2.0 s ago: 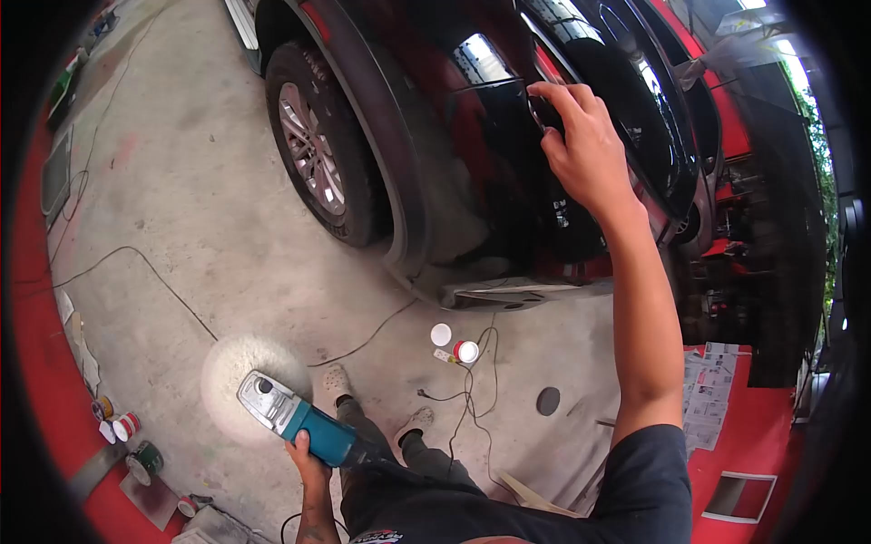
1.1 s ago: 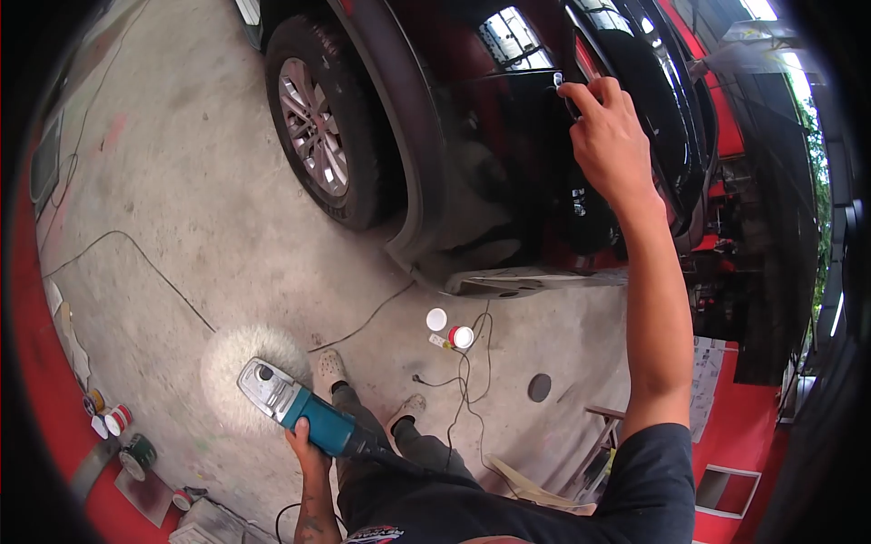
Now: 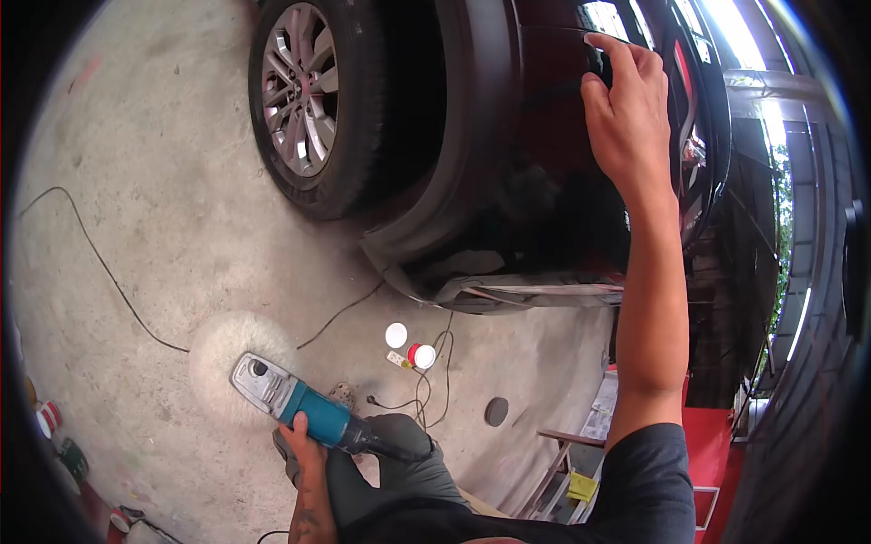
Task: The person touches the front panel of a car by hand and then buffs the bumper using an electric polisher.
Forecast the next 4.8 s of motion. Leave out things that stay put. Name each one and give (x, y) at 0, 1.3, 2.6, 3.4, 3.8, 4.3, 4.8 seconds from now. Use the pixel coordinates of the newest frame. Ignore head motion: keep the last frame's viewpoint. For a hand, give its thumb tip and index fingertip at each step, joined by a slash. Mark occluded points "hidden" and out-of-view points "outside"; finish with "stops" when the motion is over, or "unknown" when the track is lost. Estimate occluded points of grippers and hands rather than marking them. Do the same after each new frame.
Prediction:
teal electric polisher with wool pad: (291, 400) (285, 396) (273, 384) stops
left hand: (296, 414)/(289, 399) (287, 409)/(283, 394) (277, 401)/(286, 372) (269, 393)/(282, 358) (273, 395)/(288, 362) stops
right hand: (596, 75)/(597, 39) (567, 119)/(547, 91) (668, 232)/(661, 196) (460, 406)/(473, 396) (446, 396)/(463, 383) (466, 368)/(493, 366) (502, 375)/(526, 375)

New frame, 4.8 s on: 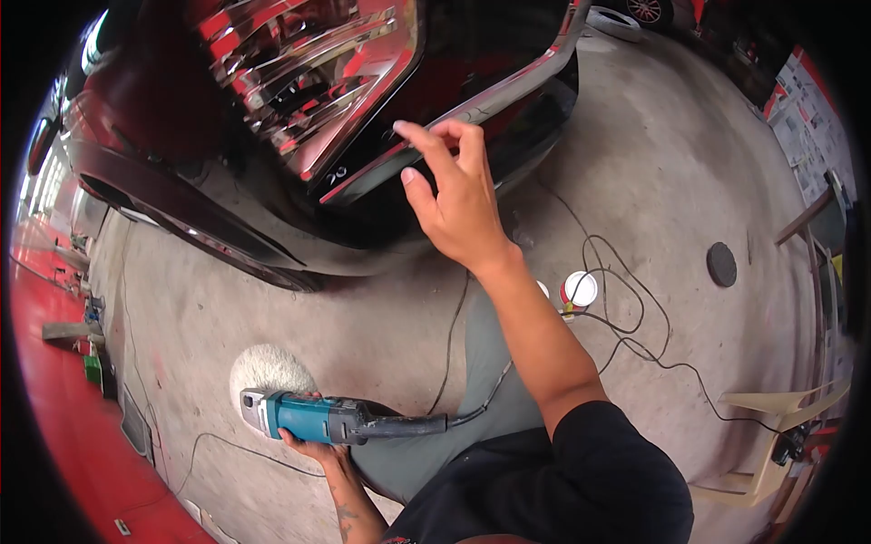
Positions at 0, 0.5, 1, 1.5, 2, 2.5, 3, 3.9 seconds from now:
right hand: (411, 174)/(405, 125) (546, 67)/(553, 37) (559, 45)/(568, 16) (566, 44)/(564, 15) outside outside (480, 94)/(463, 40) (422, 282)/(402, 244)

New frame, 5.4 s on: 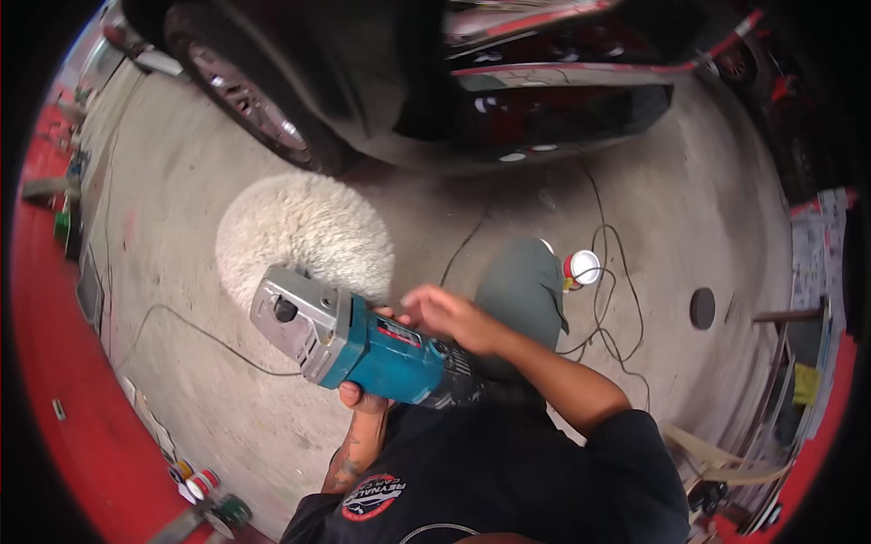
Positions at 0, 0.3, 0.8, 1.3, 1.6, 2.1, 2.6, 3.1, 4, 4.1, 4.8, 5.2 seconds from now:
teal electric polisher with wool pad: (347, 337) (345, 350) (477, 346) (506, 293) (503, 295) (552, 278) (492, 271) (515, 280) (489, 301) (501, 292) (614, 244) (501, 287)
left hand: (341, 393)/(363, 305) (351, 417)/(368, 320) (485, 412)/(491, 345) (539, 375)/(519, 309) (538, 365)/(508, 298) (561, 356)/(574, 286) (557, 350)/(531, 291) (562, 357)/(541, 288) (545, 357)/(534, 297) (549, 354)/(538, 295) (640, 297)/(620, 238) (545, 345)/(534, 292)
right hand: (418, 311)/(403, 299) (437, 424)/(460, 356) (505, 444)/(533, 388) (529, 449)/(529, 399) (528, 441)/(531, 367) (577, 438)/(617, 361) (560, 428)/(564, 348) (558, 420)/(581, 349) (552, 397)/(578, 335) (557, 394)/(583, 333) (598, 350)/(629, 314) (551, 378)/(578, 322)

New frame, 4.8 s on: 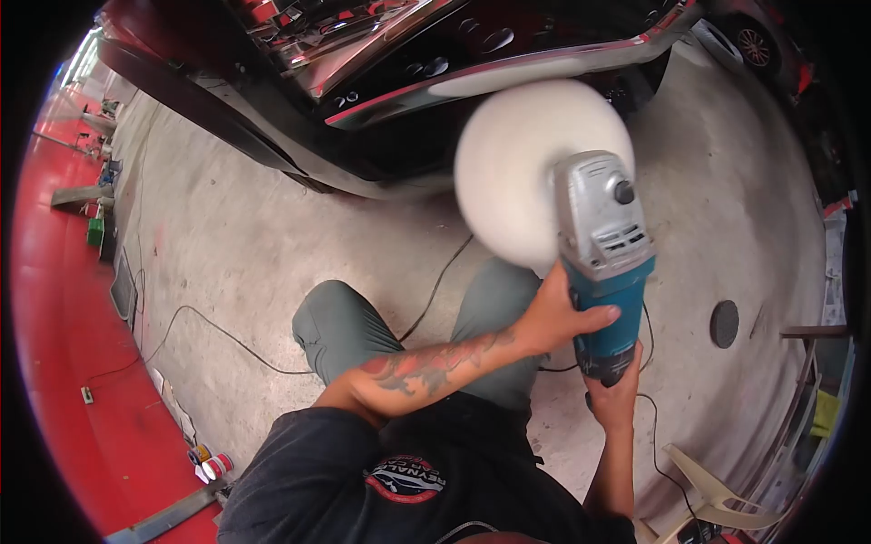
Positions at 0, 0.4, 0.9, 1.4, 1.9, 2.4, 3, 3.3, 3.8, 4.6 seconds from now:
teal electric polisher with wool pad: (599, 252) (471, 296) (574, 250) (585, 250) (643, 230) (616, 245) (456, 305) (508, 284) (668, 208) (521, 276)
left hand: (616, 310)/(602, 245) (501, 357)/(501, 303) (593, 311)/(579, 249) (606, 302)/(591, 253) (670, 281)/(660, 239) (644, 306)/(629, 246) (486, 375)/(482, 312) (522, 362)/(532, 292) (692, 258)/(688, 239) (555, 349)/(540, 284)
right hand: (585, 366)/(622, 328) (529, 392)/(561, 335) (547, 352)/(578, 314) (562, 354)/(593, 320) (632, 350)/(662, 311) (626, 370)/(655, 324) (529, 414)/(555, 351) (550, 412)/(592, 358) (637, 360)/(660, 329) (553, 403)/(585, 347)

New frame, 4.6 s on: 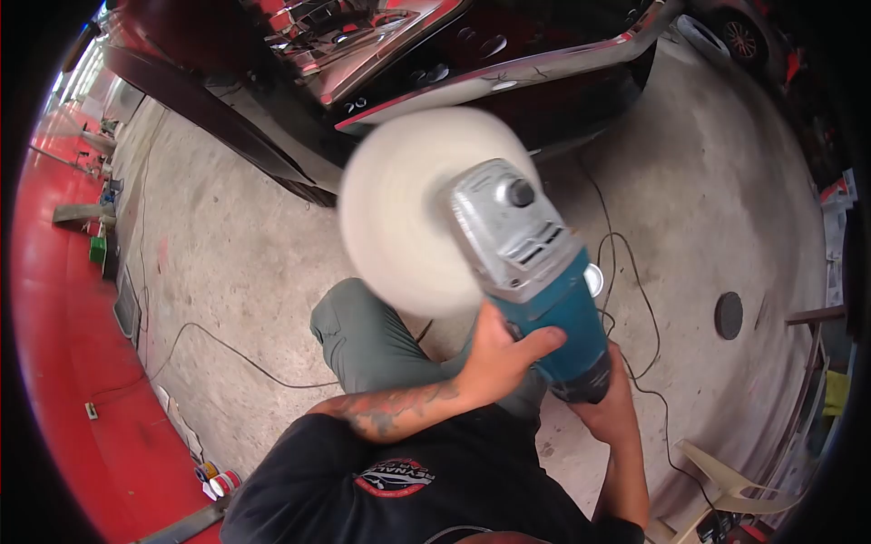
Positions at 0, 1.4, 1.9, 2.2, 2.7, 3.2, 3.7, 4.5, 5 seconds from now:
teal electric polisher with wool pad: (524, 269) (436, 319) (472, 278) (573, 236) (509, 257) (537, 224) (649, 107) (705, 68) (715, 63)
left hand: (561, 332)/(542, 274) (453, 369)/(460, 311) (482, 347)/(497, 268) (564, 323)/(569, 234) (513, 334)/(518, 251) (560, 293)/(548, 224) (703, 187)/(650, 124) (755, 144)/(699, 96) (741, 109)/(720, 111)
right hand: (563, 395)/(590, 337) (523, 402)/(543, 342) (526, 379)/(566, 322) (570, 379)/(625, 331) (535, 395)/(574, 325) (532, 377)/(570, 321) (574, 284)/(568, 293) (637, 249)/(619, 262) (643, 255)/(637, 264)

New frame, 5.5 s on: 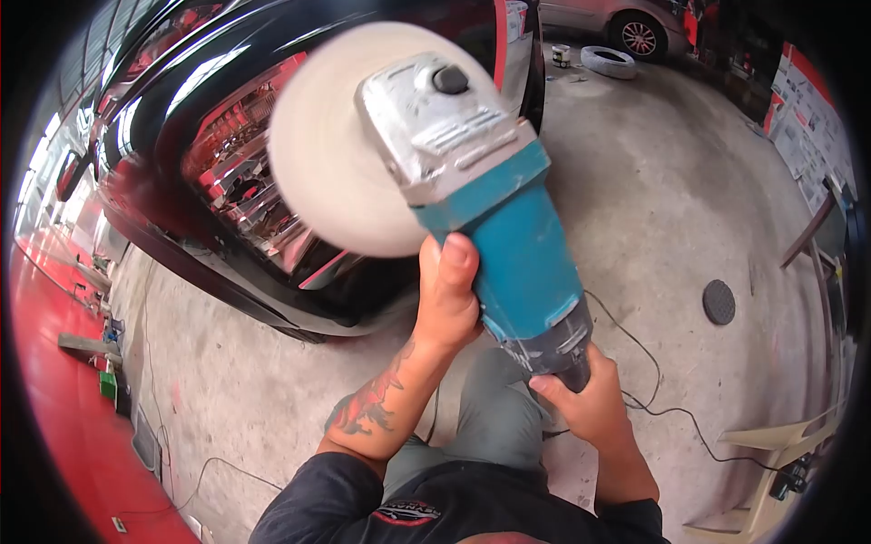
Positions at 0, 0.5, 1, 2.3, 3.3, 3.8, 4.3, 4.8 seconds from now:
teal electric polisher with wool pad: (465, 177) (524, 126) (509, 135) (483, 154) (561, 73) (532, 255) (555, 237) (469, 360)
left hand: (441, 236)/(501, 202) (527, 152)/(563, 155) (502, 180)/(543, 165) (448, 200)/(515, 171) (554, 62)/(582, 99) (542, 274)/(549, 265) (561, 262)/(568, 255) (489, 408)/(483, 367)
right hand: (531, 380)/(547, 344) (582, 337)/(590, 320) (575, 332)/(590, 303) (549, 366)/(568, 325) (588, 288)/(584, 263) (565, 386)/(566, 376) (585, 376)/(590, 364) (555, 444)/(570, 415)

